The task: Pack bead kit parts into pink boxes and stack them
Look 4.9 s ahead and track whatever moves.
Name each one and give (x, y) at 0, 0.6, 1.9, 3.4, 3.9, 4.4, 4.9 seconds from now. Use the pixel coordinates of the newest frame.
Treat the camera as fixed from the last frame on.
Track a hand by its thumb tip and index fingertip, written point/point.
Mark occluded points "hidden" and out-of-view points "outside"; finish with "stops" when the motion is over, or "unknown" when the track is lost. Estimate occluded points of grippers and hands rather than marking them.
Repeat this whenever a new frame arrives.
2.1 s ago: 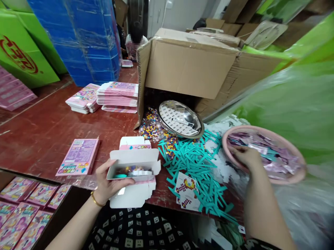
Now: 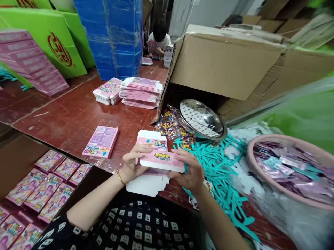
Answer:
pink bead kit box: (162, 161) (156, 161) (95, 138) stops
steel colander bowl: (202, 119) (202, 119) (202, 119) hidden (229, 9) (238, 12) (238, 12)
pink plastic basket of sachets: (295, 169) (295, 169) (295, 169) (295, 169) (295, 169) (304, 170) (306, 170)
left hand: (151, 165)/(143, 155) (154, 169)/(154, 157) (140, 138)/(132, 130) (167, 158)/(168, 144) (165, 155)/(168, 145) (165, 158)/(170, 148) (163, 146)/(163, 139)
right hand: (169, 171)/(178, 157) (170, 168)/(160, 161) (176, 152)/(178, 145) unknown

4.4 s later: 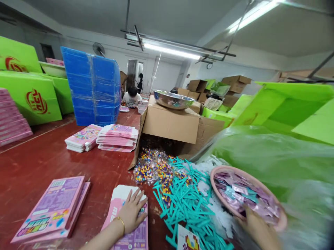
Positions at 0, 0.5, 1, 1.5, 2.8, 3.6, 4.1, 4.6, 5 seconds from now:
pink plastic basket of sachets: (246, 198) (249, 197) (199, 179) (178, 178) hidden hidden (165, 150) (165, 162) (131, 208)
handful of pink and blue sachets: hidden hidden hidden hidden (169, 161) (156, 184) (159, 190) (159, 190) hidden
left hand: (146, 213)/(150, 198) (143, 197)/(142, 188) (171, 171)/(172, 175) (163, 187)/(158, 182) unknown
right hand: (239, 210)/(238, 207) (242, 215)/(233, 209) (211, 208)/(199, 203) (170, 191)/(171, 160) (163, 163)/(165, 154) (150, 202)/(159, 178) (186, 166)/(184, 164) (181, 166)/(183, 163) (184, 166)/(182, 163)

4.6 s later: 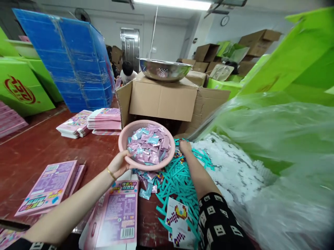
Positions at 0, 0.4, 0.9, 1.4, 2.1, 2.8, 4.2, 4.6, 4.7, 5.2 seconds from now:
pink plastic basket of sachets: (147, 144) (115, 189) (111, 207) (111, 206) (110, 198) (93, 204) hidden (164, 57) stops
handful of pink and blue sachets: hidden hidden hidden (128, 195) (120, 185) (143, 173) hidden hidden hidden hidden
left hand: (133, 156)/(136, 149) (93, 211)/(96, 191) (87, 230)/(94, 211) (84, 225)/(96, 207) (89, 220)/(97, 208) (69, 223)/(72, 202) unknown
right hand: (177, 146)/(179, 144) (180, 146)/(178, 143) (180, 142)/(182, 141) (134, 205)/(121, 179) (113, 189)/(113, 179) (142, 168)/(139, 160) unknown

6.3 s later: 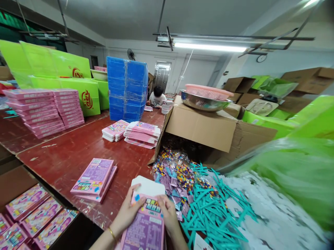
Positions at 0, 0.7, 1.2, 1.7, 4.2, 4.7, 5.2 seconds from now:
pink bead kit box: (145, 221) (148, 231) (144, 238) (143, 240) (132, 229) (144, 203) (142, 215)
left hand: (144, 199)/(141, 190) (144, 206)/(140, 212) (145, 218)/(143, 214) (143, 223)/(138, 221) (115, 193)/(119, 196) (133, 206)/(130, 196) unknown
right hand: (159, 197)/(155, 199) (154, 207)/(152, 209) (157, 220)/(154, 213) (158, 230)/(156, 223) (169, 210)/(170, 202) (154, 220)/(156, 206) (153, 226)/(155, 211)

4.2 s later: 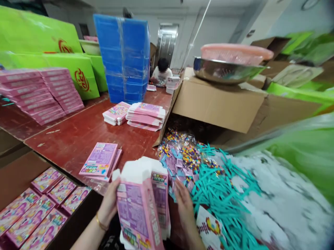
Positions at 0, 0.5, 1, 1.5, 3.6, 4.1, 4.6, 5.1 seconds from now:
pink bead kit box: (138, 212) (145, 187) (143, 198) (155, 185) (149, 213) stops
white pixel pattern card: hidden hidden hidden hidden (267, 213) (263, 211) (268, 205) (298, 205)
clear bag of colored beads: hidden hidden hidden hidden hidden hidden (222, 169) (229, 150)
left hand: (120, 179)/(125, 180) (139, 191)/(135, 181) unknown
right hand: (175, 191)/(176, 183) (161, 202)/(162, 188) (160, 206)/(161, 193) (185, 163)/(180, 161) (274, 212)/(271, 206) (273, 215)/(261, 203) (271, 209)/(265, 199) (296, 201)/(299, 199)

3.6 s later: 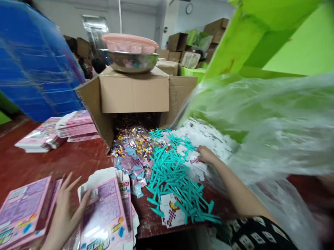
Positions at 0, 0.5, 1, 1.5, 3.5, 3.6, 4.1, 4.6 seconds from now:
pink bead kit box: (103, 212) (103, 212) (103, 212) (103, 212) (103, 212) (103, 212) (97, 221) (91, 226)
white pixel pattern card: (196, 160) (195, 160) (195, 155) (202, 147) (96, 191) (100, 186) (96, 176) (79, 239)
clear bag of colored beads: hidden hidden (166, 145) (164, 128) (102, 206) (100, 204) (92, 212) (78, 224)
teal plastic T-shaped tool: hidden hidden hidden hidden (99, 186) (101, 185) (100, 172) (94, 235)
left hand: (91, 188)/(85, 173) (129, 143)/(132, 141) (163, 145)/(164, 142) (163, 135)/(159, 125) (99, 194)/(104, 182) (98, 198)/(101, 181) (103, 216)/(71, 200) (74, 244)/(70, 233)
right hand: (199, 157)/(197, 154) (199, 159)/(192, 155) (197, 156)/(194, 151) (200, 146)/(202, 143) (104, 190)/(113, 168) (97, 191)/(109, 165) (93, 179)/(100, 165) (93, 239)/(66, 226)

